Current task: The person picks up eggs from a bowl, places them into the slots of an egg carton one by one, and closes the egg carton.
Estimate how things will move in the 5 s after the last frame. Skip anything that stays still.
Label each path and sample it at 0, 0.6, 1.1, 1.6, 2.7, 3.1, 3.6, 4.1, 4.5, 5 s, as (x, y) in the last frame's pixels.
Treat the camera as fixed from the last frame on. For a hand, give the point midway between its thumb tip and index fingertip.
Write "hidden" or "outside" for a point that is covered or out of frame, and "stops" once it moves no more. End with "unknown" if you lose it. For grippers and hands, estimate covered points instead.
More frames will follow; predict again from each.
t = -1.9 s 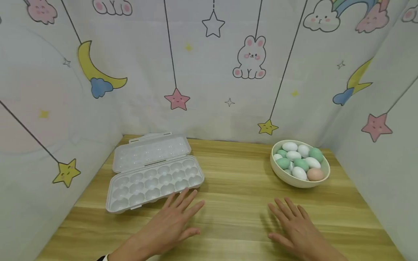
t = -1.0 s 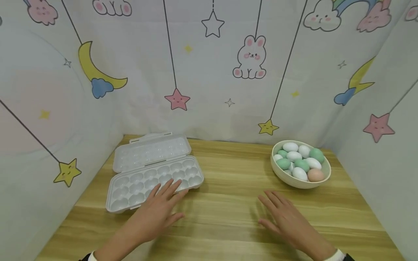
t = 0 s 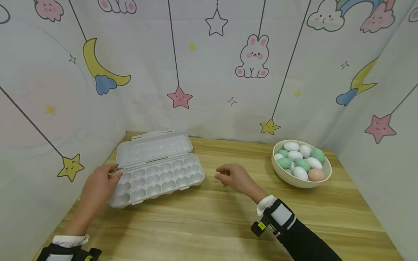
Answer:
white plastic egg carton: (157, 170) (157, 170) (157, 169) (157, 172) (184, 180) (197, 186) (208, 190) (210, 191) (212, 192) (214, 193)
left hand: (119, 170) (111, 174) (112, 176) (113, 180) (140, 183) (152, 188) (161, 193) (164, 195) (165, 196) (167, 198)
right hand: (211, 173) (199, 161) (196, 164) (197, 168) (224, 189) (237, 197) (248, 205) (250, 207) (252, 208) (254, 210)

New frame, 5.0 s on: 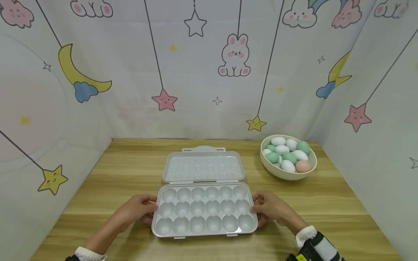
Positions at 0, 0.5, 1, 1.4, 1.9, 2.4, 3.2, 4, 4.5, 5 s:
green egg: (303, 147) (303, 147) (303, 147) (303, 147) (303, 147) (303, 147) hidden (302, 146) (303, 145) (309, 138)
right hand: (245, 206) (247, 208) (251, 209) (254, 207) (278, 181) (299, 139) (294, 139) (295, 143) (296, 143) (301, 136)

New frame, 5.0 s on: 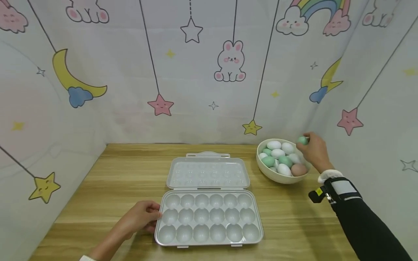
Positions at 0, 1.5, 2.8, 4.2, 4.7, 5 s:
green egg: (304, 141) (257, 176) (245, 198) stops
right hand: (295, 139) (251, 174) (239, 196) (253, 177) (282, 151) (289, 144)

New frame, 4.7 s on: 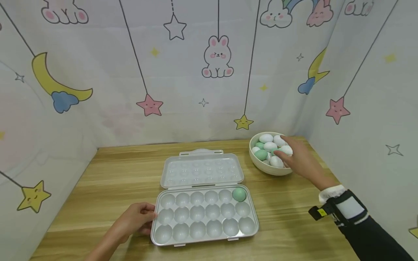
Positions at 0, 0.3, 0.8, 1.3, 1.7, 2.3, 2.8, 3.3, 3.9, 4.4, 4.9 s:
white egg: (287, 150) (287, 150) (287, 151) (285, 150) (285, 150) (286, 148) (289, 139) (286, 129) (270, 131) (250, 148) (238, 167)
right hand: (272, 144) (280, 137) (279, 143) (281, 147) (281, 148) (282, 146) (282, 140) (279, 129) (264, 130) (245, 145) (232, 165)

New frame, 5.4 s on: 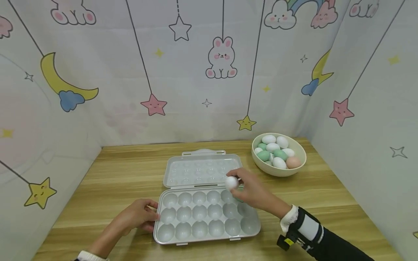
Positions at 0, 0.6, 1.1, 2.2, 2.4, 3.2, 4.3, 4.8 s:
white egg: (232, 183) (227, 192) stops
right hand: (226, 182) (221, 190) (221, 194) (221, 193) (220, 193) (237, 170) (283, 138) (285, 153)

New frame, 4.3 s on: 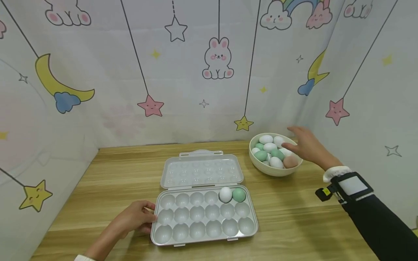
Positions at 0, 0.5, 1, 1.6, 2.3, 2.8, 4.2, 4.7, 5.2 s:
peach-colored egg: (291, 162) (291, 162) (288, 161) (289, 158) (269, 147) (245, 147) (211, 195) stops
right hand: (280, 138) (282, 153) (279, 161) (280, 156) (261, 146) (239, 145) (204, 194) stops

